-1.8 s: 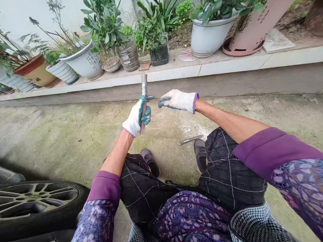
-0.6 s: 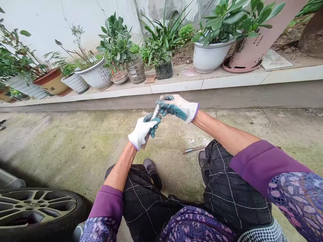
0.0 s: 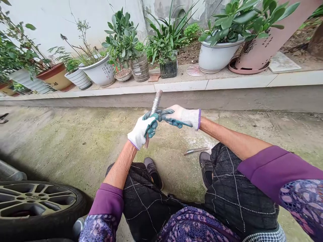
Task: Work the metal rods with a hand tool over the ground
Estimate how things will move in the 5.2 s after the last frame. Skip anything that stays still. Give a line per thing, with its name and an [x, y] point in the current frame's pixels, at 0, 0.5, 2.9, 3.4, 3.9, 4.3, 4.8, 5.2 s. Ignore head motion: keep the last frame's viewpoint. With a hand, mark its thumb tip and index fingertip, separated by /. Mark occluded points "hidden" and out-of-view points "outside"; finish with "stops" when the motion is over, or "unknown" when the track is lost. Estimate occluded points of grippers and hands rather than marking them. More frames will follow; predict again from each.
rod wrapped with silver wire: [152, 118] [154, 120] [154, 124] [164, 137] [156, 122] [154, 116] [158, 119] [160, 129]
left hand: [159, 117]/[160, 116] [159, 122]/[157, 124] [156, 127]/[156, 127] [163, 136]/[164, 137] [163, 126]/[163, 125] [156, 109]/[161, 111] [165, 119]/[162, 119] [165, 120]/[168, 125]
right hand: [162, 120]/[160, 121] [166, 125]/[165, 127] unknown

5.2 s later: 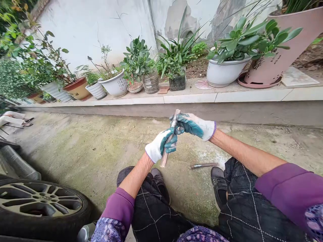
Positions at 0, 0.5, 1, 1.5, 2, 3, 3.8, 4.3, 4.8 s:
rod wrapped with silver wire: [170, 138] [153, 125] [162, 137] [167, 142] [166, 136] [164, 131] [162, 129] [169, 134] [164, 129]
left hand: [176, 129]/[178, 134] [161, 122]/[161, 120] [167, 141]/[167, 139] [174, 144]/[172, 145] [177, 140]/[174, 141] [173, 134]/[168, 133] [162, 121]/[170, 121] [174, 130]/[173, 134] [170, 130]/[170, 128]
right hand: [175, 117]/[172, 122] [170, 130]/[169, 133] [178, 140]/[177, 142] [181, 132]/[179, 134] [178, 135]/[176, 135] [166, 121]/[167, 126] [170, 130]/[169, 132] [167, 119]/[170, 123] [166, 129]/[170, 133]

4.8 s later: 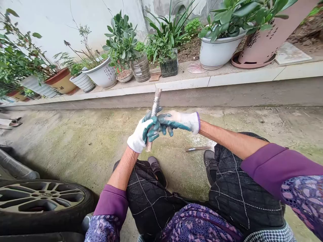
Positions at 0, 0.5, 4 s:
rod wrapped with silver wire: [153, 119] [160, 124] [157, 127]
left hand: [160, 120]/[160, 118] [161, 125]/[160, 124] [163, 130]/[164, 129]
right hand: [156, 119]/[161, 123] [169, 127]/[170, 129] [167, 131]/[167, 134]

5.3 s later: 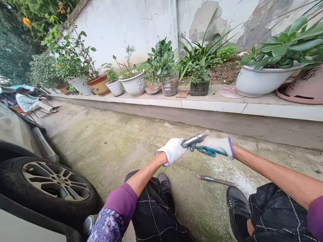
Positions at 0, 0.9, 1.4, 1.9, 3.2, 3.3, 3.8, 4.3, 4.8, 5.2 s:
rod wrapped with silver wire: [182, 145] [190, 155] [181, 151] [191, 157] [187, 142] [189, 145] [208, 156] [201, 150] [185, 139] [191, 157]
left hand: [187, 149]/[187, 148] [191, 160]/[190, 160] [178, 153]/[178, 154] [189, 162]/[190, 163] [197, 151]/[198, 149] [201, 155]/[202, 151] [224, 168]/[224, 161] [217, 160]/[216, 162] [191, 143]/[188, 145] [188, 157]/[188, 158]

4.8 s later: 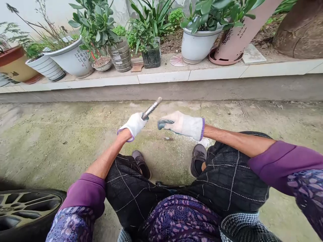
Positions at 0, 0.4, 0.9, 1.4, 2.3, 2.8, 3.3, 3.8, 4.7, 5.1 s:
rod wrapped with silver wire: [143, 118] [152, 133] [144, 121] [149, 123] [144, 120] [145, 118] [145, 124] [145, 118] [140, 123] [143, 120]
left hand: [148, 121]/[147, 123] [149, 134]/[150, 134] [143, 123]/[143, 123] [149, 125]/[149, 126] [142, 121]/[143, 121] [148, 118]/[149, 116] [140, 125]/[143, 125] [145, 120]/[146, 119] [137, 123]/[139, 123] [147, 122]/[149, 120]
right hand: [163, 127]/[161, 131] [163, 120]/[162, 123] [156, 130]/[157, 133] [166, 116]/[163, 119] [160, 121]/[160, 123] [163, 116]/[162, 118] [157, 118]/[157, 120] [159, 125]/[159, 127] [155, 125]/[155, 127] [163, 111]/[160, 114]

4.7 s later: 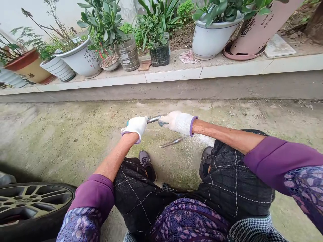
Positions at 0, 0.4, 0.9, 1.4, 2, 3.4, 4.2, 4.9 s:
rod wrapped with silver wire: [146, 122] [150, 120] [150, 122] [142, 115] [153, 120] [150, 114] [146, 118] [151, 122]
left hand: [144, 122]/[145, 122] [155, 121]/[156, 119] [148, 126]/[149, 124] [144, 117]/[144, 114] [153, 123]/[154, 122] [151, 116]/[152, 115] [149, 120]/[150, 119] [152, 124]/[153, 123]
right hand: [163, 125]/[163, 126] [171, 110]/[168, 113] [172, 120]/[170, 121] [163, 116]/[161, 119] [175, 110]/[174, 112] [170, 115]/[170, 118] [164, 116]/[163, 118] [174, 111]/[172, 114]

